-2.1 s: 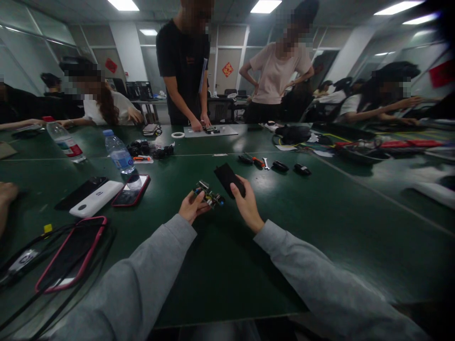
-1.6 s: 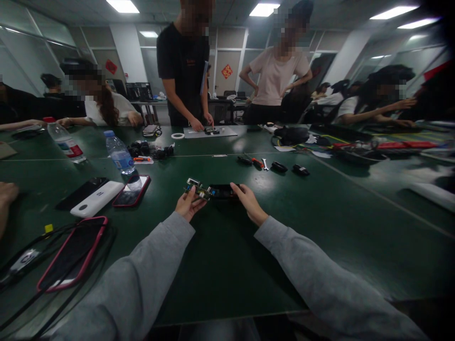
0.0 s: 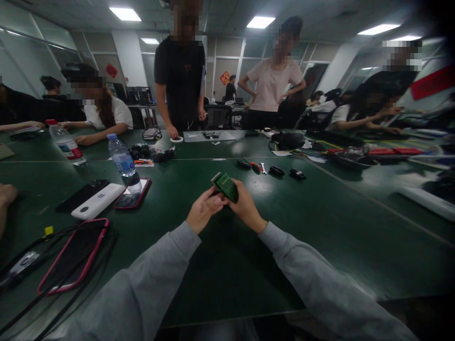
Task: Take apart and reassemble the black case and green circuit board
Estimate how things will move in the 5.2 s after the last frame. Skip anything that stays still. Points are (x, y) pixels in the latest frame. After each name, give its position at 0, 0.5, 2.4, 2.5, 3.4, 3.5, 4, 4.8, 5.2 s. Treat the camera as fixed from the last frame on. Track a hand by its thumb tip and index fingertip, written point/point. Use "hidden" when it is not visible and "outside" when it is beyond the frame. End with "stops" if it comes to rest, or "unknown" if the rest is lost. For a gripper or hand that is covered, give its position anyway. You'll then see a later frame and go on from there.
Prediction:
green circuit board: (225, 187) (228, 187) hidden hidden (282, 170) (256, 175) (203, 199) (203, 201) (204, 203)
black case: (227, 204) (227, 204) hidden hidden (282, 172) (257, 177) (203, 201) (205, 202) (206, 204)
left hand: (220, 198)/(216, 187) (194, 187)/(188, 180) (197, 194)/(194, 188) (198, 194)/(195, 188) (203, 195)/(199, 190) (205, 195)/(201, 189) (202, 194)/(197, 192) (201, 191)/(199, 187) (203, 194)/(201, 187)

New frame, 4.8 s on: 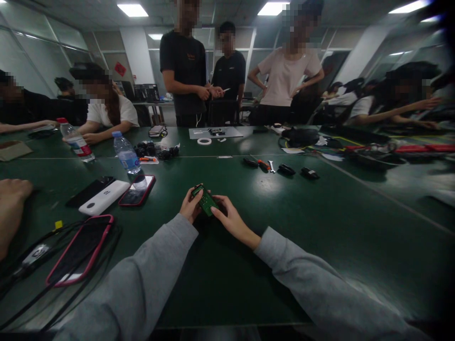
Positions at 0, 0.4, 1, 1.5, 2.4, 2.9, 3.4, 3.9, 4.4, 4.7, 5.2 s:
green circuit board: (205, 201) (206, 203) hidden hidden (200, 200) (198, 201) (198, 203) (201, 197) (216, 188) (226, 186) (227, 187)
black case: (205, 203) (207, 205) (214, 197) (211, 203) (225, 191) (220, 193) (220, 201) stops
left hand: (203, 190)/(201, 186) (205, 193)/(204, 186) (218, 202)/(208, 189) (204, 193)/(211, 194) (191, 186)/(205, 190) (188, 186)/(206, 189) (189, 186)/(207, 188) (190, 183)/(204, 186) (205, 188)/(206, 177) (221, 202)/(220, 184) (229, 214)/(232, 193)
right hand: (213, 209)/(213, 198) (213, 213)/(213, 196) (217, 209)/(221, 190) (212, 213)/(213, 193) (232, 190)/(224, 190) (228, 193)/(225, 189) (233, 191)/(229, 189) (210, 217)/(203, 199) (214, 211)/(222, 186) (222, 198)/(234, 181) (223, 197)/(229, 181)

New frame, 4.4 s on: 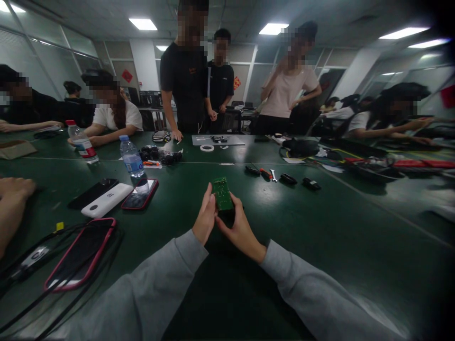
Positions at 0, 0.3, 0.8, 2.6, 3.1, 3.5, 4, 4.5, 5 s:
green circuit board: (223, 195) (232, 193) (233, 194) hidden hidden hidden (202, 204) (202, 206) (203, 207)
black case: (229, 213) (229, 213) (229, 213) hidden hidden hidden (202, 207) (207, 206) (215, 203)
left hand: (212, 194)/(212, 183) (229, 209)/(226, 191) (236, 222)/(238, 200) (208, 203)/(211, 196) (209, 205)/(213, 198) (214, 203)/(215, 198) (202, 195)/(201, 196) (198, 191)/(205, 193) (202, 194)/(208, 195)
right hand: (220, 218)/(229, 193) (228, 205)/(239, 188) (228, 204)/(234, 188) unknown

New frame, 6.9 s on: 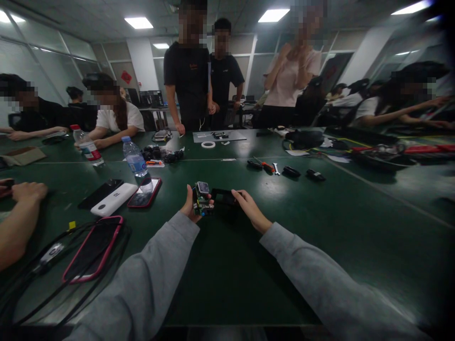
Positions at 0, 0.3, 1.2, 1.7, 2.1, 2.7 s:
green circuit board: (203, 198) (202, 197) (209, 195) (212, 193) (217, 188) (231, 180)
left hand: (188, 186)/(206, 188) (190, 185)/(207, 188) (199, 183)/(205, 184) (207, 188)/(203, 187) (218, 193)/(211, 182) (195, 181)/(193, 175)
right hand: (235, 192)/(232, 196) (232, 193)/(230, 197) (219, 209)/(219, 192) (219, 211)/(211, 194) (222, 203)/(223, 180) (230, 185)/(234, 177)

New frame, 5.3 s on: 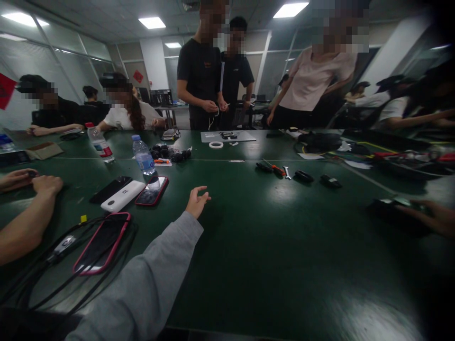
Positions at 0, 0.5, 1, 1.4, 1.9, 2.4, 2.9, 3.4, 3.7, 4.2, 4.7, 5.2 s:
green circuit board: hidden hidden (342, 185) (211, 200) (216, 202) (217, 203) (216, 204) (215, 205) (215, 205) (229, 194) (220, 201) (211, 208)
black case: hidden hidden (343, 189) (213, 204) (217, 204) (217, 205) (217, 206) (216, 206) (216, 206) (230, 195) (214, 202) (216, 201)
left hand: (207, 193)/(206, 188) (208, 193)/(207, 188) (212, 195)/(211, 192) (216, 197)/(209, 190) (217, 200)/(212, 188) (214, 195)/(213, 188) (214, 195)/(213, 188) (213, 195)/(213, 188) (213, 194)/(213, 188) (212, 193)/(211, 190) (210, 192)/(214, 194) (212, 192)/(216, 194)

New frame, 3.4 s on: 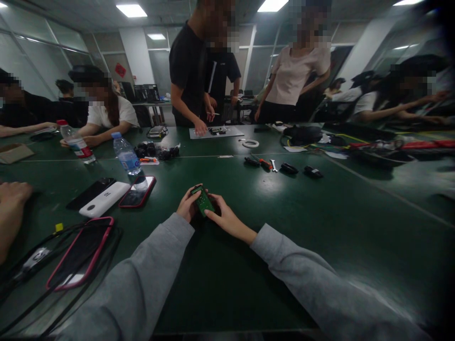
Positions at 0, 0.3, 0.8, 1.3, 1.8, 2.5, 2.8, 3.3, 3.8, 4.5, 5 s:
green circuit board: (203, 202) (203, 202) (217, 190) (209, 198) (200, 206) stops
black case: (204, 203) (204, 203) (218, 191) (202, 200) stops
right hand: (207, 212)/(209, 195) (207, 212)/(208, 195) (220, 196)/(227, 186) (204, 216)/(206, 193) (213, 200)/(216, 191) (212, 202)/(213, 192) stops

